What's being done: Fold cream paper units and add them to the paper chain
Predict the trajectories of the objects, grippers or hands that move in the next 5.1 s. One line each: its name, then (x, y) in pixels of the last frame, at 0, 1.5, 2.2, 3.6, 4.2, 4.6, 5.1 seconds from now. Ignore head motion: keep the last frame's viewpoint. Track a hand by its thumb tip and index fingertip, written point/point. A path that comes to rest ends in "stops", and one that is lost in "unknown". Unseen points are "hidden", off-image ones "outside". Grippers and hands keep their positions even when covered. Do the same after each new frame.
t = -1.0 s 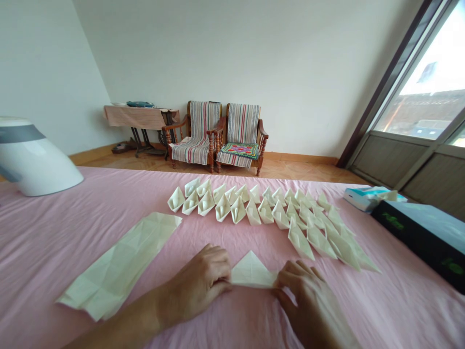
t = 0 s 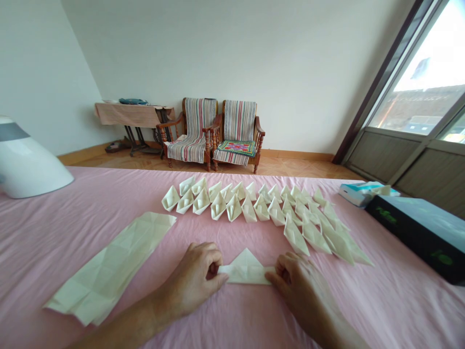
folded cream paper: (246, 269) (246, 268) (247, 270) (247, 269) (246, 268) (249, 274) (248, 280)
left hand: (223, 276)/(215, 279) (234, 289)/(251, 283) (226, 287)/(233, 290) unknown
right hand: (270, 271)/(280, 283) (276, 276)/(262, 276) (270, 299)/(263, 290) (286, 288)/(276, 282) (279, 280)/(268, 286) (271, 283)/(269, 288) (276, 278)/(273, 265)

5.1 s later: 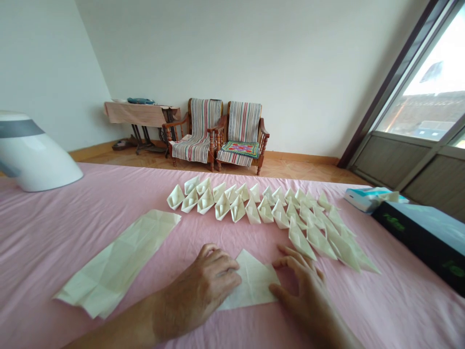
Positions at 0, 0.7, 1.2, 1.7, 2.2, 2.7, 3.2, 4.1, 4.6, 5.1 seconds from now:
folded cream paper: (251, 281) (250, 282) (250, 282) (248, 282) (243, 276) stops
left hand: (235, 285)/(243, 290) (235, 290)/(252, 287) (235, 288)/(250, 287) (241, 328)/(246, 295) (225, 271)/(228, 271) (220, 282)/(214, 266) (211, 288)/(222, 269) (217, 269)/(217, 271) (218, 278)/(223, 284) (225, 283)/(229, 291)
right hand: (279, 281)/(276, 268) (276, 283)/(264, 273) (272, 298)/(264, 271) (269, 298)/(266, 283) (262, 303)/(260, 287) (269, 297)/(263, 289) (274, 299)/(261, 291) (273, 299)/(262, 291) (273, 300)/(262, 291) (271, 300)/(260, 287)

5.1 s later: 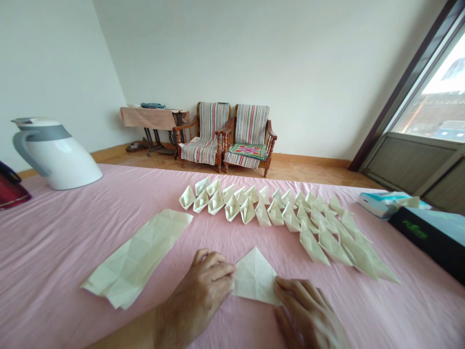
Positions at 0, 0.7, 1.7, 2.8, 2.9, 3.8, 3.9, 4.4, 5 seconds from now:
folded cream paper: (254, 277) (254, 276) (255, 267) (256, 267) (255, 267) (258, 268) (257, 270) (254, 287) (260, 287)
left hand: (238, 282)/(241, 291) (240, 303)/(243, 287) (230, 268)/(232, 279) (227, 265)/(236, 261) (231, 267)/(239, 275) (233, 260)/(240, 270) (233, 259)/(238, 268) (236, 258)/(236, 268) (257, 301)/(265, 294)
right hand: (283, 303)/(272, 289) (276, 308)/(271, 284) (279, 284)/(276, 291) (288, 278)/(282, 266) (288, 281)/(276, 277) (283, 281)/(275, 280) (283, 283)/(275, 279) (278, 280)/(273, 278) (277, 277)/(272, 280)

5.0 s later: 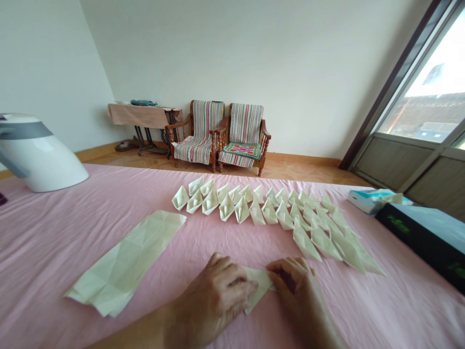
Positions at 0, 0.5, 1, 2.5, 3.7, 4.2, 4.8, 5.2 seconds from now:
folded cream paper: (255, 286) (259, 288) (257, 285) (259, 280) (246, 286) stops
left hand: (251, 301)/(260, 293) (249, 302)/(268, 289) (254, 300)/(270, 287) (254, 302)/(271, 293) (222, 268)/(231, 275) (227, 268)/(225, 275) (221, 263)/(223, 267) (225, 276)/(230, 284)
right hand: (271, 276)/(266, 278) (288, 282)/(276, 280) (280, 278)/(277, 286) (287, 305)/(268, 287) (279, 309)/(262, 291) stops

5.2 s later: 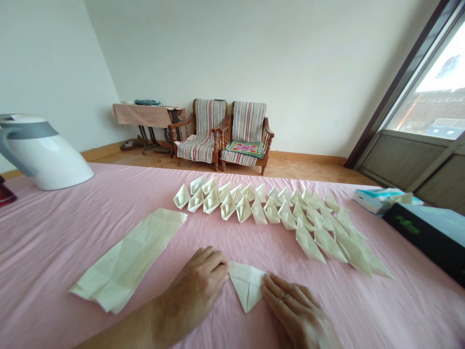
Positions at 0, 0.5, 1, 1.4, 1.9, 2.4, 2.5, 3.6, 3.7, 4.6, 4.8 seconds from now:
folded cream paper: (246, 284) (247, 285) (249, 284) (249, 284) (250, 284) (250, 283) (250, 284) (251, 260) (247, 259) (256, 265) (253, 268)
left hand: (226, 275)/(231, 284) (226, 286)/(243, 283) (217, 288)/(236, 273) (222, 285)/(236, 271) (228, 284)/(237, 276) (232, 273)/(235, 262) (229, 276)/(231, 268) (233, 249)/(240, 250) (232, 244)/(238, 244) (257, 268)/(256, 247) (255, 267)/(255, 253)
right hand: (280, 307)/(261, 289) (281, 307)/(260, 290) (283, 304)/(268, 282) (276, 302)/(267, 282) (280, 302)/(268, 282) (279, 288)/(271, 270) (273, 289)/(270, 269) (267, 273)/(266, 282) (261, 279)/(261, 287) (258, 280)/(255, 291) (261, 273)/(257, 282)

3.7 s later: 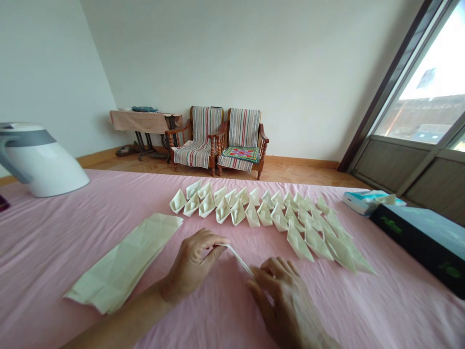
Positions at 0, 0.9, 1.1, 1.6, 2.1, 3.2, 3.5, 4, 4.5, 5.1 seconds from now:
folded cream paper: (239, 260) (247, 265) (245, 268) (244, 265) (247, 269) (246, 269) (246, 267) (246, 269) stops
left hand: (225, 246)/(231, 246) (249, 268)/(248, 248) (246, 267)/(247, 254) (250, 279)/(250, 247) (249, 278)/(249, 243) (240, 270)/(246, 241) (239, 263)/(245, 239) (231, 266)/(244, 242) (231, 264)/(241, 247) (234, 264)/(239, 265)
right hand: (253, 278)/(253, 287) (249, 280)/(246, 290) (252, 273)/(249, 282) (249, 270)/(245, 264) (248, 268)/(241, 267) (252, 272)/(247, 263) (253, 265)/(257, 284) (259, 269)/(264, 284) (260, 271)/(264, 285) (262, 274)/(260, 278)

